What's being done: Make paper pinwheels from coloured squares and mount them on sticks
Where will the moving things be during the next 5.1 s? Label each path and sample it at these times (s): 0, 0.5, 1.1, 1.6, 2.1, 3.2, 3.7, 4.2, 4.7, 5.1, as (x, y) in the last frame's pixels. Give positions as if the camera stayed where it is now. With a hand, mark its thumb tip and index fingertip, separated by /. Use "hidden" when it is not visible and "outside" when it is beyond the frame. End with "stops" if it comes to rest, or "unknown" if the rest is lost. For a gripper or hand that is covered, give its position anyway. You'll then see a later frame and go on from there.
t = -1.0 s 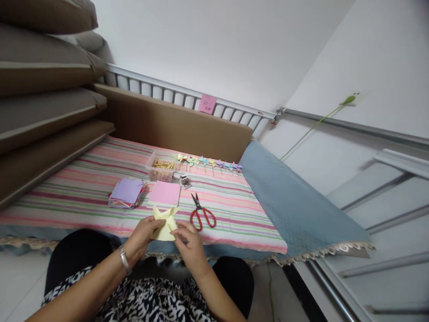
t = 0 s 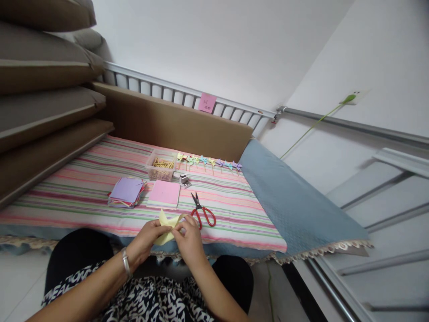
yellow paper pinwheel: (168, 227) (167, 227) (165, 223) (166, 228) (162, 227) (162, 187) (163, 186) (162, 185) (161, 186) (155, 180)
left hand: (174, 227)/(175, 227) (174, 227)/(175, 228) (169, 223)/(168, 225) (170, 225)/(170, 227) (165, 226)/(166, 228) (163, 185)/(165, 189) (164, 186)/(163, 189) (164, 185)/(161, 188) (163, 185)/(163, 187) (157, 179)/(158, 181)
right hand: (174, 230)/(173, 231) (175, 229)/(173, 230) (177, 224)/(179, 217) (169, 229)/(168, 228) (165, 229)/(165, 229) (188, 182)/(187, 184) (186, 181)/(187, 183) (185, 181)/(187, 183) (186, 180)/(187, 183) (176, 190)/(176, 193)

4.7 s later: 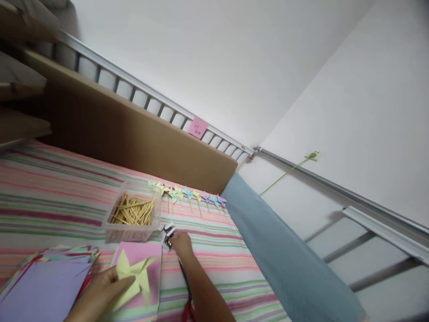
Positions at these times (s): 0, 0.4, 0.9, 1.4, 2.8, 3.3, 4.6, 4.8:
yellow paper pinwheel: (134, 276) (124, 265) (115, 258) (115, 259) (115, 260) (113, 259) (116, 261) (116, 262)
left hand: (138, 276)/(136, 277) (128, 266)/(128, 267) (118, 258)/(119, 259) (119, 256)/(120, 255) (118, 260)/(119, 259) (117, 260)/(118, 258) (119, 262)/(122, 258) (121, 263)/(124, 258)
right hand: (170, 235)/(172, 241) (158, 267)/(156, 272) (145, 284)/(144, 280) (143, 285)/(136, 284) (147, 268)/(139, 272) (151, 267)/(146, 267) (150, 273)/(143, 276) (152, 271)/(144, 273)

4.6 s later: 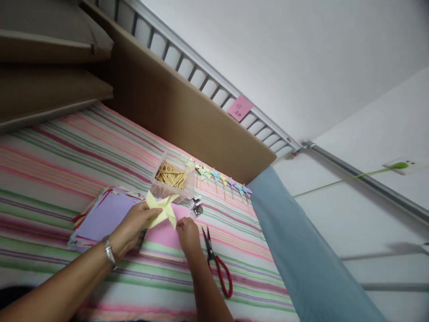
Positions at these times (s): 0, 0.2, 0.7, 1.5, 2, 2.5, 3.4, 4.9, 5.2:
yellow paper pinwheel: (163, 208) (163, 210) (165, 213) (166, 218) (167, 219) (166, 219) (168, 223) stops
small metal thumbtack: hidden hidden (190, 219) (171, 221) (172, 222) (171, 223) hidden hidden hidden
left hand: (166, 210)/(167, 208) (167, 211)/(168, 208) (167, 212)/(167, 211) (173, 218)/(176, 215) (174, 219)/(176, 217) (173, 219)/(177, 215) (178, 223)/(178, 221) stops
right hand: (181, 227)/(175, 227) (182, 227)/(175, 225) (191, 221)/(188, 220) (172, 226)/(170, 224) (174, 225)/(172, 224) (173, 226)/(171, 226) (175, 224)/(176, 225) stops

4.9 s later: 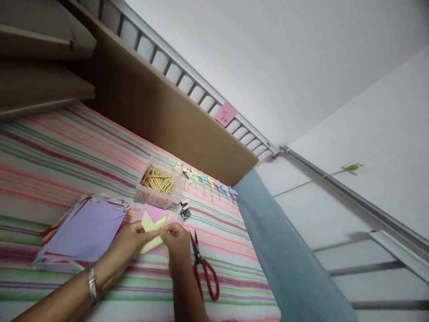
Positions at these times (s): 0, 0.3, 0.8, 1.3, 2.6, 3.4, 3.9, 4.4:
yellow paper pinwheel: (154, 231) (153, 232) (155, 229) (156, 230) (157, 231) (161, 237) (215, 291) (188, 268)
wooden stick: hidden hidden hidden hidden hidden (185, 193) (221, 250) (196, 250)
left hand: (162, 230)/(163, 227) (164, 229)/(164, 228) (163, 230)/(163, 227) (162, 230)/(159, 229) (158, 233)/(159, 232) (163, 237)/(160, 240) (211, 269)/(214, 284) (184, 254)/(190, 256)
right hand: (161, 230)/(162, 232) (162, 231)/(162, 233) (162, 233)/(164, 227) (167, 239)/(172, 227) (151, 169)/(153, 167) (182, 189)/(177, 189) (226, 258)/(220, 256) (197, 255)/(194, 252)

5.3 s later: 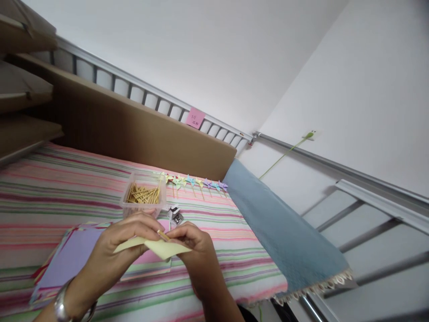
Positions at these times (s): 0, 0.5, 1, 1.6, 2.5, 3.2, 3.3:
yellow paper pinwheel: (158, 248) (158, 246) (157, 243) (156, 240) (155, 240) (145, 215) (146, 216)
left hand: (154, 241)/(160, 241) (155, 239)/(158, 242) (156, 239)/(155, 243) (154, 237)/(152, 240) (156, 238)/(154, 242) (148, 213)/(142, 202) (149, 213)/(143, 203)
right hand: (166, 244)/(165, 238) (167, 244)/(165, 240) (165, 240)/(161, 236) (164, 240)/(161, 233) (164, 240)/(160, 234) (175, 256)/(171, 254) (175, 260)/(171, 258)

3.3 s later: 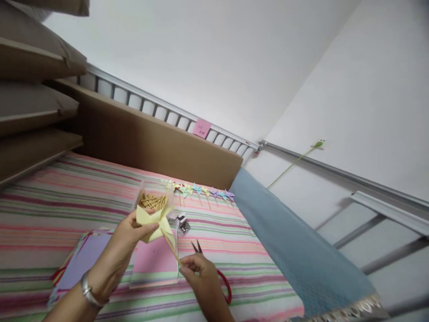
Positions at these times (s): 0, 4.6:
yellow paper pinwheel: (156, 223) (234, 200)
wooden stick: (173, 250) (238, 207)
right hand: (183, 269)/(180, 267) (236, 248)/(231, 243)

